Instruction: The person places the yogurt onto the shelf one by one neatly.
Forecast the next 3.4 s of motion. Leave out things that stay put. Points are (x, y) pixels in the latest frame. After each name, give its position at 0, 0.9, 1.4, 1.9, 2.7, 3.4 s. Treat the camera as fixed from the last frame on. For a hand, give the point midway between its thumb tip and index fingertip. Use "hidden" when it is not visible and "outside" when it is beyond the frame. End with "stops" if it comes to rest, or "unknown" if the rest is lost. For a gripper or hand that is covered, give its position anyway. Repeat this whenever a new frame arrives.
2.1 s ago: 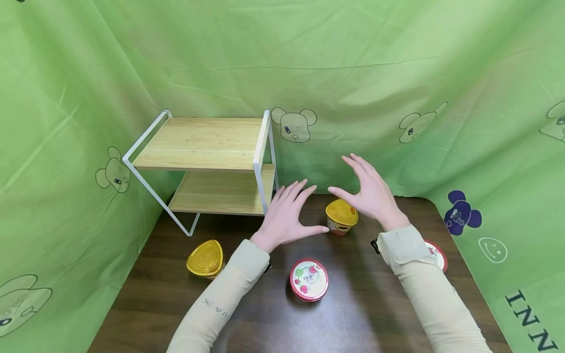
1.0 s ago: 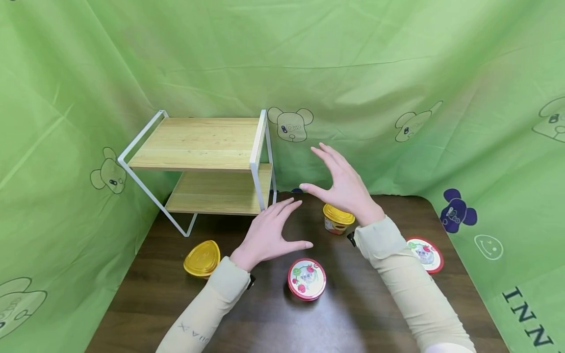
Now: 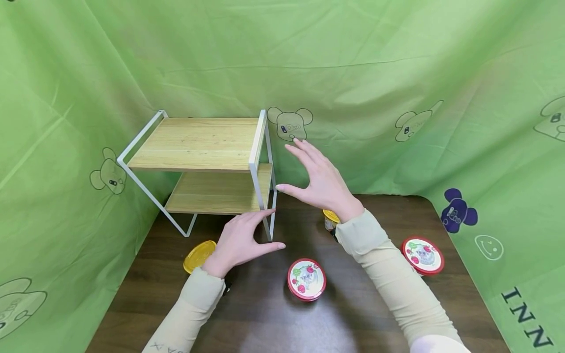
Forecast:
left hand: (283, 228) (243, 228) (228, 234) (220, 242) (216, 252) (214, 260)
right hand: (287, 166) (264, 163) (252, 162) (249, 154) stops

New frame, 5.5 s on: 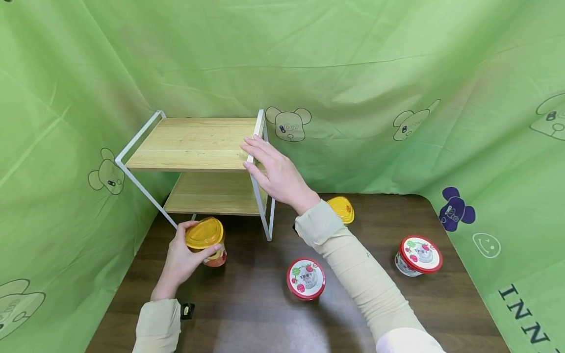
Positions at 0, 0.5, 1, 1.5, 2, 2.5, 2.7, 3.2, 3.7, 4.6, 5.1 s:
yellow-lidded peach yogurt cup: (207, 240) (208, 239) (206, 234) (199, 227) (192, 220) (187, 214) (183, 211) (178, 202) (167, 192) (139, 161) (130, 154)
left hand: (210, 236) (213, 235) (210, 232) (201, 226) (193, 221) (188, 214) (184, 209) (179, 201) (166, 194) (134, 162) (124, 154)

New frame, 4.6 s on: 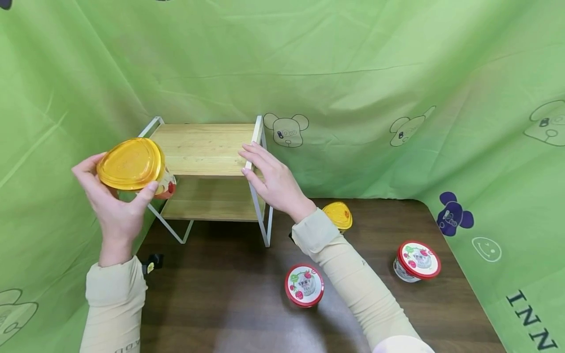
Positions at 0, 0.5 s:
yellow-lidded peach yogurt cup: (137, 168) (127, 160)
left hand: (131, 168) (121, 160)

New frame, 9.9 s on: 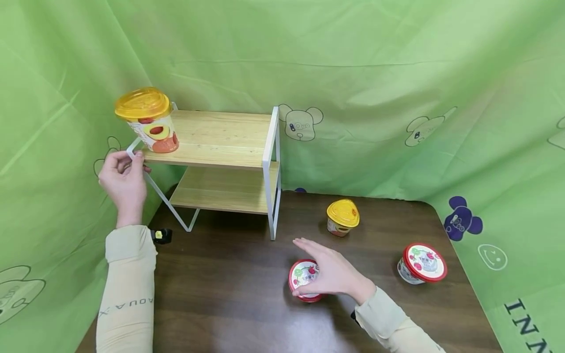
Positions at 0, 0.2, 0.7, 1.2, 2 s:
left hand: (140, 152) (140, 152) (140, 152) (141, 153) (151, 154)
right hand: (300, 268) (304, 277) (309, 283) stops

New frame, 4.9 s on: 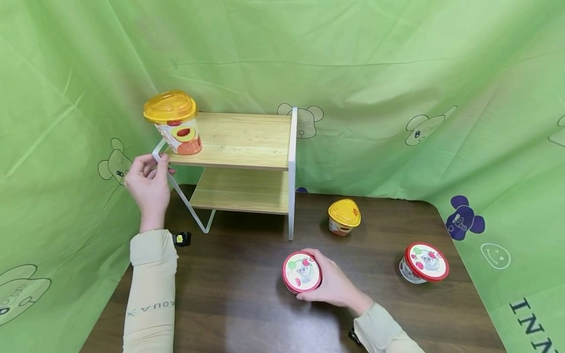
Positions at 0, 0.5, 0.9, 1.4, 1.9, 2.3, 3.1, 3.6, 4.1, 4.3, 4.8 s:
red-lidded strawberry yogurt cup: (302, 273) (298, 263) (296, 258) (291, 255) (284, 250) (277, 244) (266, 235) (262, 227) (258, 222) (255, 221) (251, 216)
right hand: (305, 276) (299, 265) (298, 260) (294, 257) (287, 252) (279, 244) (269, 235) (264, 228) (260, 223) (259, 221) (256, 217)

